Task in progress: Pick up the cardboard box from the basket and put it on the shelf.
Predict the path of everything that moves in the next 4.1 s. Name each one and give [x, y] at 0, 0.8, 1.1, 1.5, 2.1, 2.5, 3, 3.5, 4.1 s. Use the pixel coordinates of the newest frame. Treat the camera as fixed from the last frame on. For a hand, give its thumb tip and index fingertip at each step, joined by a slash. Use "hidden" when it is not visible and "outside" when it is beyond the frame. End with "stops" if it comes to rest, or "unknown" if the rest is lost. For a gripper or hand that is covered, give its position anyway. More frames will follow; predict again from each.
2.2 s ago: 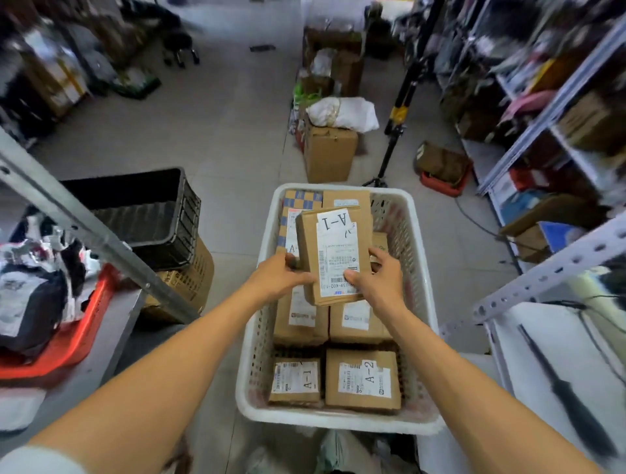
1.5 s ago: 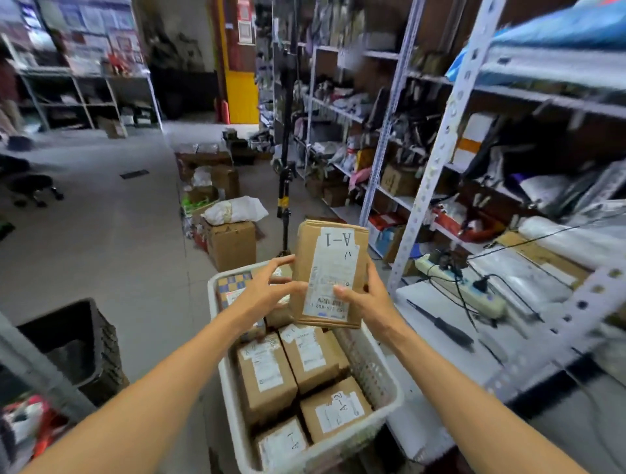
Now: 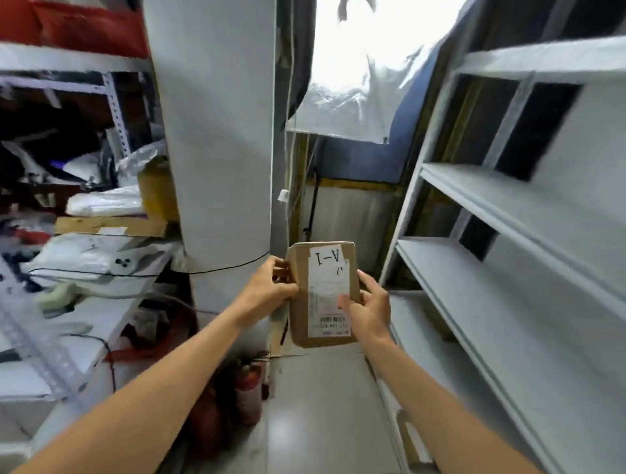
small flat cardboard box labeled A-1: [324, 293] [624, 353] outside outside outside outside outside hidden hidden
left hand: [304, 291]/[295, 270] [514, 326]/[520, 304] outside outside outside outside [531, 302]/[537, 279] [272, 296]/[267, 280] outside
right hand: [338, 292]/[351, 267] outside outside unknown

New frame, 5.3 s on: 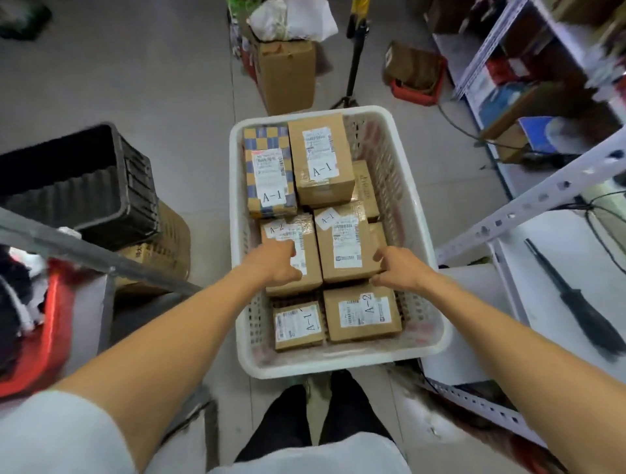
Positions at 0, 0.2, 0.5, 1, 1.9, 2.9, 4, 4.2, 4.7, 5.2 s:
cardboard box with tilted A-1 sticker: [343, 240] [343, 240] [343, 240] [344, 239] [353, 234] outside [476, 396] hidden hidden hidden
left hand: [299, 273]/[293, 250] [314, 275]/[305, 257] [321, 266]/[322, 256] [318, 265]/[323, 260] [346, 243]/[316, 211] outside unknown
right hand: [369, 280]/[374, 257] [370, 275]/[378, 255] [360, 258]/[374, 254] [351, 255]/[365, 247] [355, 244]/[374, 219] outside unknown

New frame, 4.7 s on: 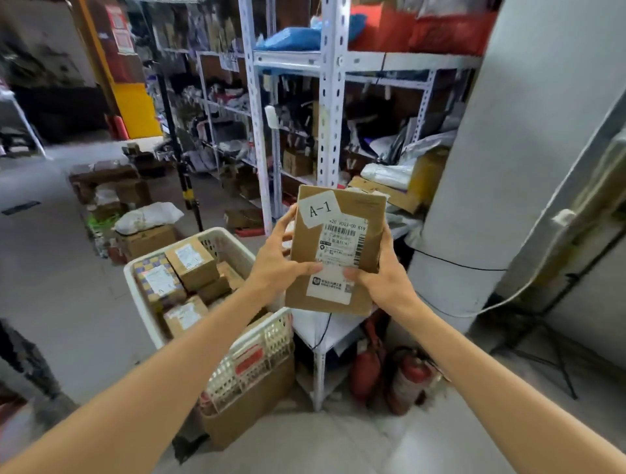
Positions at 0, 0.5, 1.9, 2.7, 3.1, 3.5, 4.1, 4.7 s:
cardboard box with tilted A-1 sticker: [335, 249] outside hidden hidden hidden hidden hidden hidden
left hand: [323, 263]/[298, 207] outside unknown
right hand: [342, 270]/[378, 213] outside unknown

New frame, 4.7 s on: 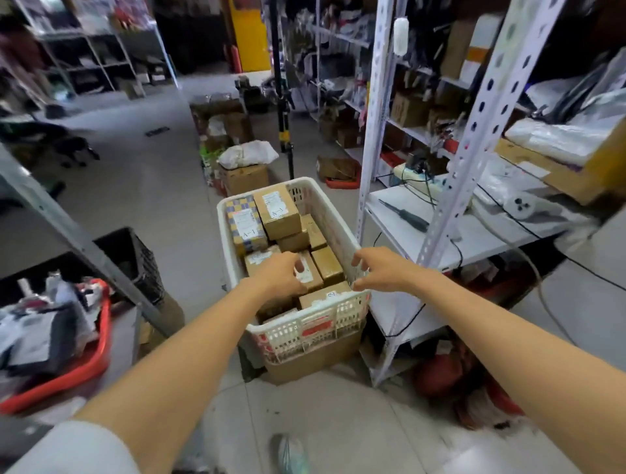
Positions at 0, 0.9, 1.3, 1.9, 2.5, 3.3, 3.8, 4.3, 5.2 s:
cardboard box with A-1 below its shipping label: [277, 210] [277, 210] [277, 210] [276, 208] [293, 224] [288, 164] [292, 172] [326, 208] [614, 336]
left hand: [307, 285]/[303, 267] [254, 225]/[250, 218] [266, 215]/[261, 209] [269, 216]/[262, 207] [285, 225]/[271, 219] [279, 174]/[255, 140] [276, 187]/[256, 143] [306, 235]/[286, 171] [568, 362]/[571, 254]
right hand: [350, 283]/[351, 261] [295, 215]/[297, 204] [295, 203]/[298, 197] [288, 211]/[294, 199] [291, 221]/[300, 211] [289, 169]/[304, 139] [292, 185]/[313, 139] [326, 230]/[357, 175] [611, 386]/outside

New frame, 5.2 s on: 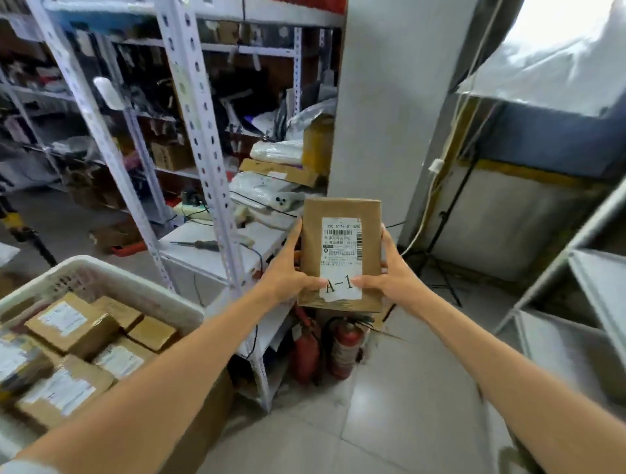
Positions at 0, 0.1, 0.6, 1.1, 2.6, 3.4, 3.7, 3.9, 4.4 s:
cardboard box with A-1 below its shipping label: [341, 254] [380, 246] outside outside hidden hidden hidden hidden hidden
left hand: [329, 282]/[302, 219] [365, 272]/[342, 210] outside outside outside [466, 264]/[463, 245] [307, 287]/[298, 272] [224, 328]/[213, 312] [83, 380]/[71, 365]
right hand: [351, 282]/[373, 223] [389, 277]/[420, 220] outside unknown

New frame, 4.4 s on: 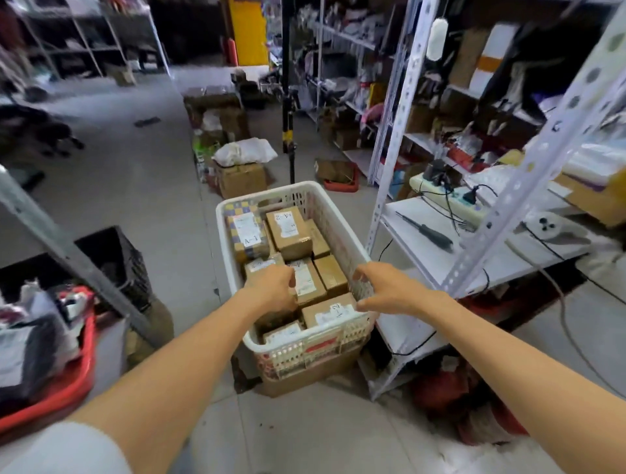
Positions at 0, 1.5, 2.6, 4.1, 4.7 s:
wide cardboard box labeled A-2: [331, 312] [330, 310] [323, 275] [275, 238] [301, 170]
left hand: [297, 302]/[293, 282] [313, 322]/[304, 314] [294, 273]/[290, 269] [275, 244]/[245, 227] [295, 188]/[271, 144]
right hand: [353, 302]/[352, 274] [346, 319]/[326, 292] [337, 290]/[310, 262] [281, 248]/[285, 226] [305, 191]/[328, 155]

